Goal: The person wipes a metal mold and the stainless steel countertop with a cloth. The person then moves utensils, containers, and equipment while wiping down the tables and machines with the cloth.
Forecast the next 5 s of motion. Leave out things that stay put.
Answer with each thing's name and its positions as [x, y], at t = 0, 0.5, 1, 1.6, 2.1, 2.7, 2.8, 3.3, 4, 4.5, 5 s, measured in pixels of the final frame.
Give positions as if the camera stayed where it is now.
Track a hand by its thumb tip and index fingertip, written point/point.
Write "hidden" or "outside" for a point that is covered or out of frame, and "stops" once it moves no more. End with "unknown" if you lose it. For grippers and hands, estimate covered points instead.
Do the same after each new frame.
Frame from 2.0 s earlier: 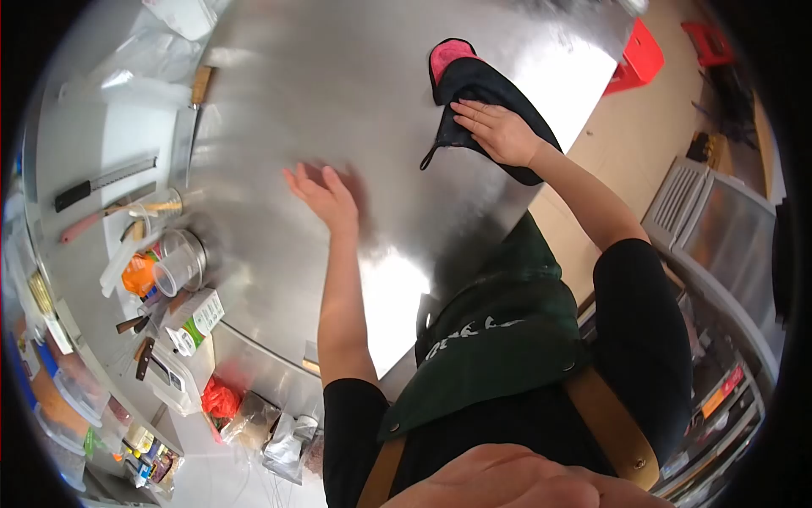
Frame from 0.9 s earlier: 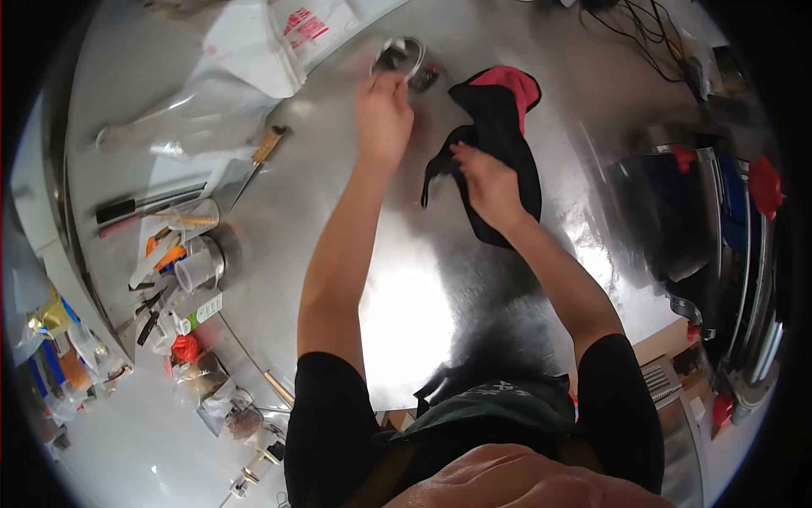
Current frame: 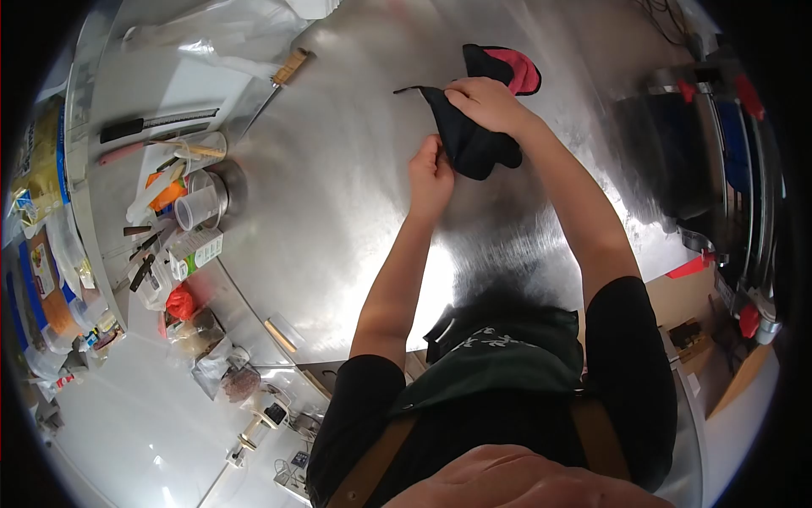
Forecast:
pink and black cloth: [482, 121] [481, 125] [477, 127] [497, 138] [500, 157] [500, 153] [501, 156] [490, 165] [483, 146] [458, 147] [359, 19]
round metal mold: [457, 101] [459, 111] [437, 136] [458, 173] [473, 106] [461, 121] [463, 131] [457, 123] [413, 144] [321, 198] [321, 204]
left hand: [442, 153]/[450, 145] [436, 160]/[444, 152] [440, 153]/[445, 154] [445, 151]/[451, 156] [459, 130]/[465, 130] [467, 126]/[449, 125] [469, 143]/[457, 136] [457, 141]/[444, 137] [417, 160]/[395, 152] [337, 199]/[317, 210] [345, 189]/[339, 189]
right hand: [450, 96]/[449, 93] [457, 172]/[442, 144] [453, 86]/[450, 89] [467, 148]/[456, 140] [467, 106]/[465, 108] [490, 121]/[498, 111] [485, 122]/[488, 109] [480, 124]/[481, 130] [465, 114]/[489, 88] [465, 189]/[452, 172] [341, 39]/[328, 27]

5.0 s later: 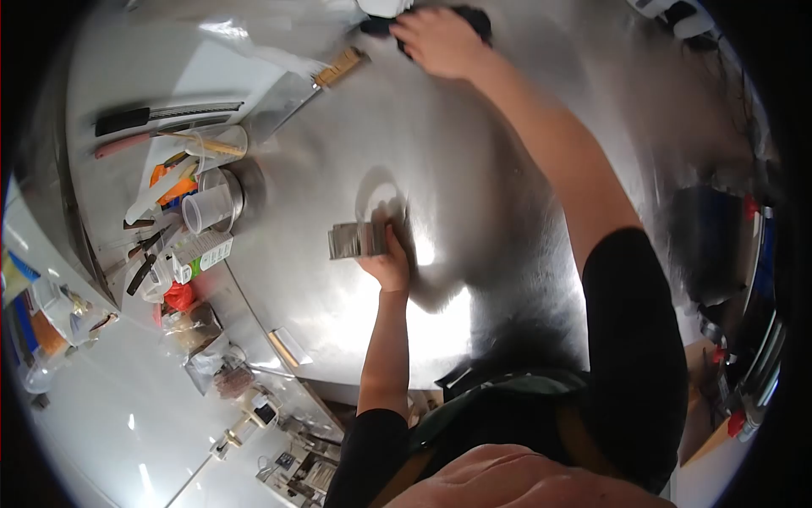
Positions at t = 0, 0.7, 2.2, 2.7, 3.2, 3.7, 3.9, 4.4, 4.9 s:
pink and black cloth: [434, 28] [489, 175] [675, 139] [595, 12] [670, 194] [655, 65] [667, 73] [690, 130] [704, 68]
round metal mold: [357, 240] [353, 243] [420, 31] stops
left hand: [386, 228]/[380, 227] [381, 233]/[381, 223] [463, 147]/[436, 119] [463, 146]/[441, 120] [466, 145]/[450, 124] stops
right hand: [409, 47]/[395, 29] [487, 212]/[471, 195] [656, 145]/[671, 133] outside [642, 201]/[667, 179] [637, 42]/[646, 28] [656, 47]/[668, 37] [673, 150]/[686, 130] [709, 62]/[717, 66]

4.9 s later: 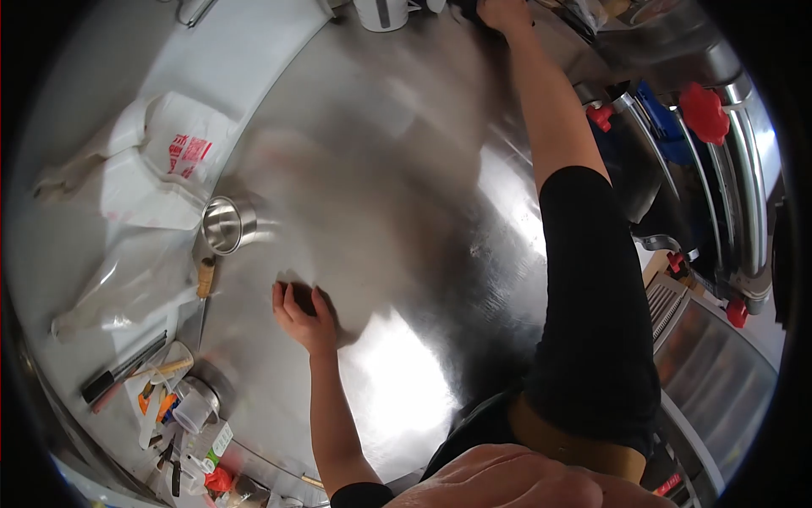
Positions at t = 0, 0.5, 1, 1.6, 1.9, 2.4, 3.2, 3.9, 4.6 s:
pink and black cloth: [482, 10] [546, 35] [503, 114] [524, 224] [502, 234] [526, 287] [505, 275] [473, 99] [466, 256]
left hand: [312, 290]/[290, 286] [314, 289]/[289, 286] [315, 290]/[290, 287] [317, 290]/[291, 287] [316, 289]/[291, 286] [454, 275]/[448, 234] [407, 339]/[384, 332] [390, 336]/[369, 333] [387, 343]/[361, 339]
right hand: outside [524, 26]/[532, 23] [496, 141]/[501, 134] [580, 200]/[573, 184] [526, 215]/[533, 197] [550, 277]/[534, 274] [475, 275]/[543, 236] [457, 89]/[457, 58] [426, 248]/[421, 205]

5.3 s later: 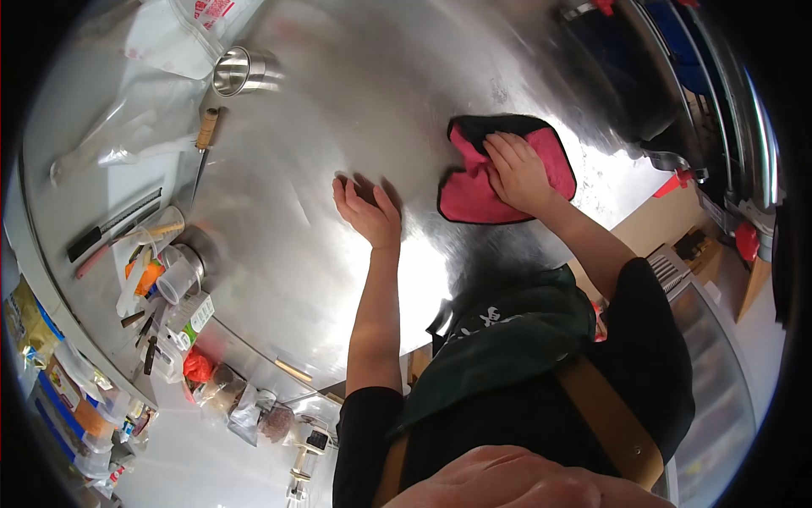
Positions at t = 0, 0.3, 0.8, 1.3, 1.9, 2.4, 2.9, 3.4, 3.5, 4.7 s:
pink and black cloth: [504, 170] [491, 160] [498, 177] [488, 124] [500, 170] [479, 147] [332, 17] [445, 198] [423, 179] [485, 136]
left hand: [377, 186]/[349, 180] [377, 186]/[349, 179] [378, 186]/[351, 179] [489, 126]/[488, 98] [503, 180]/[497, 149] [480, 151]/[459, 126] [325, 11]/outside [450, 207]/[428, 188] [427, 182]/[402, 163] [494, 142]/[481, 114]
right hand: [486, 164]/[483, 138] [479, 156]/[478, 129] [489, 189]/[489, 163] [499, 116]/[495, 88] [510, 164]/[505, 135] [477, 139]/[479, 98] [324, 3]/outside [452, 200]/[433, 170] [424, 176]/[403, 149] [499, 142]/[495, 111]

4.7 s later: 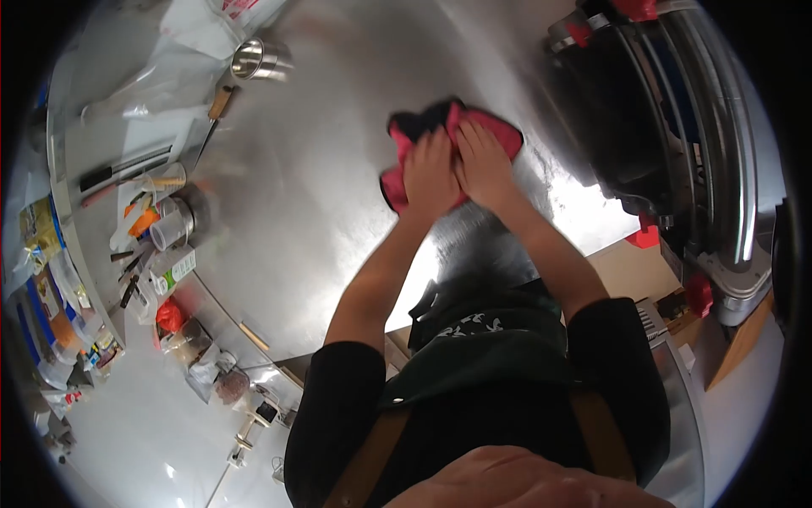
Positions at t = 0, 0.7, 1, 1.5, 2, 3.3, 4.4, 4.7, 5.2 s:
pink and black cloth: [448, 152] [504, 141] [577, 107] [597, 79] [614, 85] [592, 112] [558, 226] stops
translucent white plastic lid: hidden hidden hidden hidden hidden hidden [591, 176] [591, 176] [566, 164]
left hand: [456, 159]/[449, 131] [516, 141]/[518, 108] [592, 100]/[591, 70] [623, 81]/[619, 64] [654, 95]/[655, 77] [601, 117]/[608, 102] [598, 262]/[598, 243] [572, 207]/[570, 195] [555, 157]/[554, 152]
right hand: [461, 160]/[462, 131] [519, 196]/[535, 165] [527, 264]/[547, 239] [525, 263]/[544, 239] [524, 262]/[543, 238] [529, 263]/[548, 238] [590, 240]/[590, 240] [569, 202]/[571, 202] [568, 165]/[570, 164]

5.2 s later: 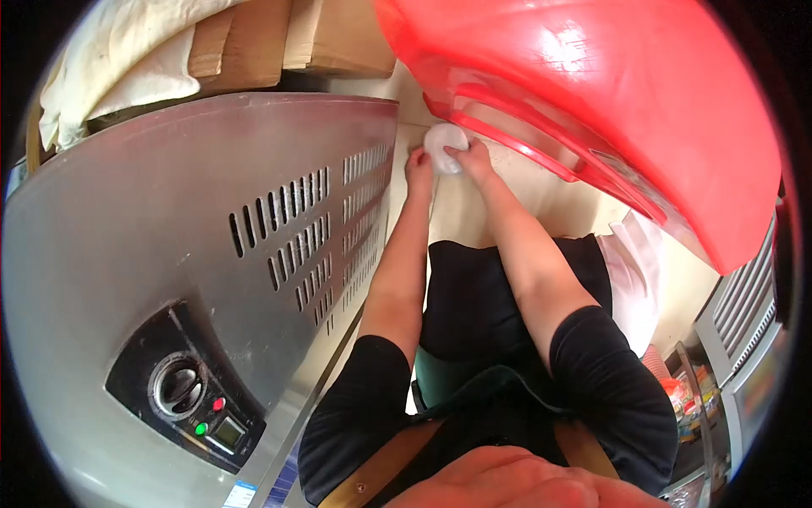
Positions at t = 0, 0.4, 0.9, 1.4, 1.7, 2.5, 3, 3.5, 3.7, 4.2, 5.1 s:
pink and black cloth: outside outside outside outside outside outside outside outside outside outside [179, 503]
translucent white plastic lid: [445, 147] [468, 212] hidden outside outside outside outside outside outside hidden hidden
left hand: [428, 153]/[424, 146] [453, 237]/[405, 214] unknown
right hand: [445, 149]/[457, 135] [480, 211]/[470, 189] unknown

